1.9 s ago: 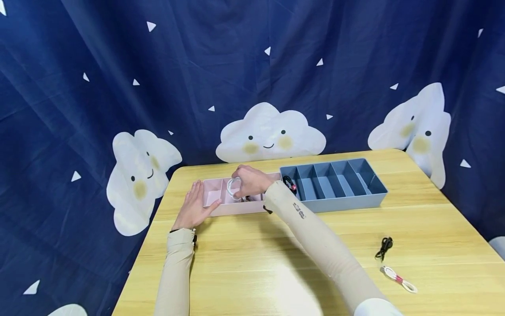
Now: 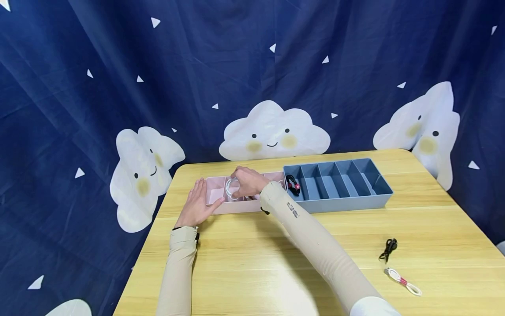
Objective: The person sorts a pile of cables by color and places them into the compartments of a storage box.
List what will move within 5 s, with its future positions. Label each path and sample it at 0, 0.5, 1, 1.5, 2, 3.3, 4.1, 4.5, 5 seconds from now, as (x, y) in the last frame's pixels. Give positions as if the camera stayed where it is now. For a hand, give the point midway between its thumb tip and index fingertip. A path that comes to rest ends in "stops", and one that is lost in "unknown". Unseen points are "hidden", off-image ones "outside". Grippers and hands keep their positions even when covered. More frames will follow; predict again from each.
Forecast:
right hand: (230, 189) (230, 189) (229, 188) (230, 187) (232, 186) (259, 175) (284, 175) (301, 176) (320, 181)

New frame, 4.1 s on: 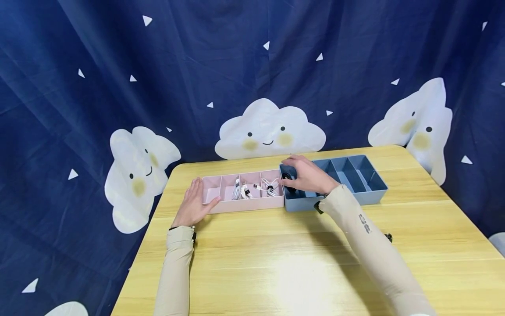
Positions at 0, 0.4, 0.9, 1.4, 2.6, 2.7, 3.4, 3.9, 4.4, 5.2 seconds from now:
right hand: (280, 173) (296, 174) (316, 178) (333, 186) (365, 211) (366, 213) (374, 227) (377, 236) (378, 242) (380, 245)

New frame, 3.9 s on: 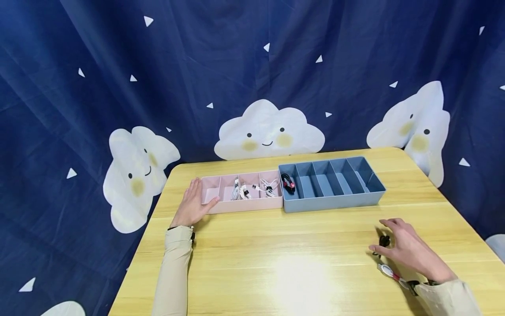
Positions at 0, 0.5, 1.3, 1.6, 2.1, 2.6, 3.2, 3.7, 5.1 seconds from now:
bundled black cable: (383, 243) (383, 245) (384, 246) (385, 246) (385, 245) (383, 241) (382, 236) (381, 230) (368, 213)
right hand: (375, 237) (376, 243) (378, 247) (378, 248) (378, 247) (378, 242) (377, 238) (375, 233) (364, 217)

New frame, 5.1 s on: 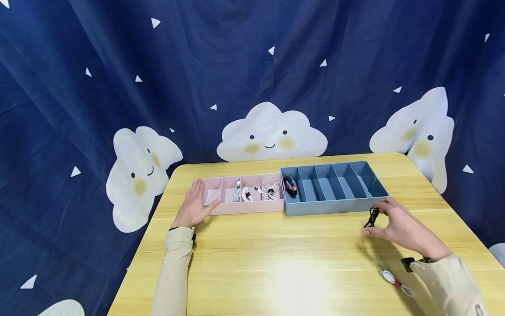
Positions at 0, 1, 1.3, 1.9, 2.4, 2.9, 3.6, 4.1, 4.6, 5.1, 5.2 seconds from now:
bundled black cable: (372, 218) (363, 204) (361, 201) (357, 195) (353, 189) (348, 186) (341, 181) (335, 177) (328, 176) (323, 176) (322, 176)
right hand: (366, 221) (359, 206) (356, 203) (352, 196) (347, 190) (343, 186) (336, 181) (329, 180) (323, 178) (318, 178) (316, 178)

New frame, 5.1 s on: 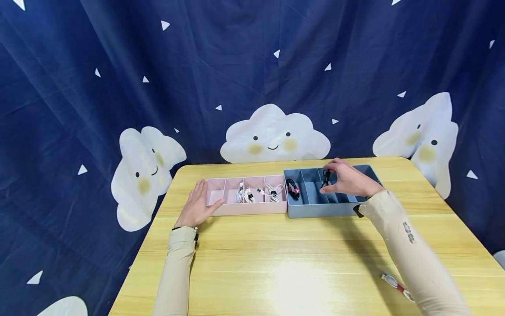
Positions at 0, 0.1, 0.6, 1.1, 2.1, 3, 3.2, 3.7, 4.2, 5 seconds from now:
bundled black cable: (326, 178) (325, 179) (321, 179) (318, 180) (316, 181) (315, 182) (315, 182) (311, 196) stops
right hand: (321, 180) (319, 180) (315, 181) (313, 181) (312, 182) (311, 183) (311, 183) (311, 183) (314, 184) (326, 185)

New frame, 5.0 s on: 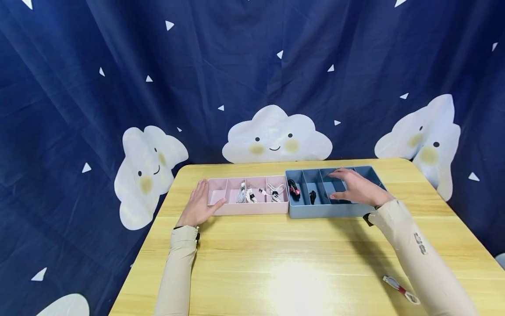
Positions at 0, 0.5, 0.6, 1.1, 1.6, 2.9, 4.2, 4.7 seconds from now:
white cable with red tie: (402, 291) (402, 291) (402, 291) (402, 291) (402, 291) (402, 291) (390, 290) (386, 285)
right hand: (328, 186) (343, 191) (347, 193) (363, 205) (374, 218) (397, 264) (389, 293) (383, 290)

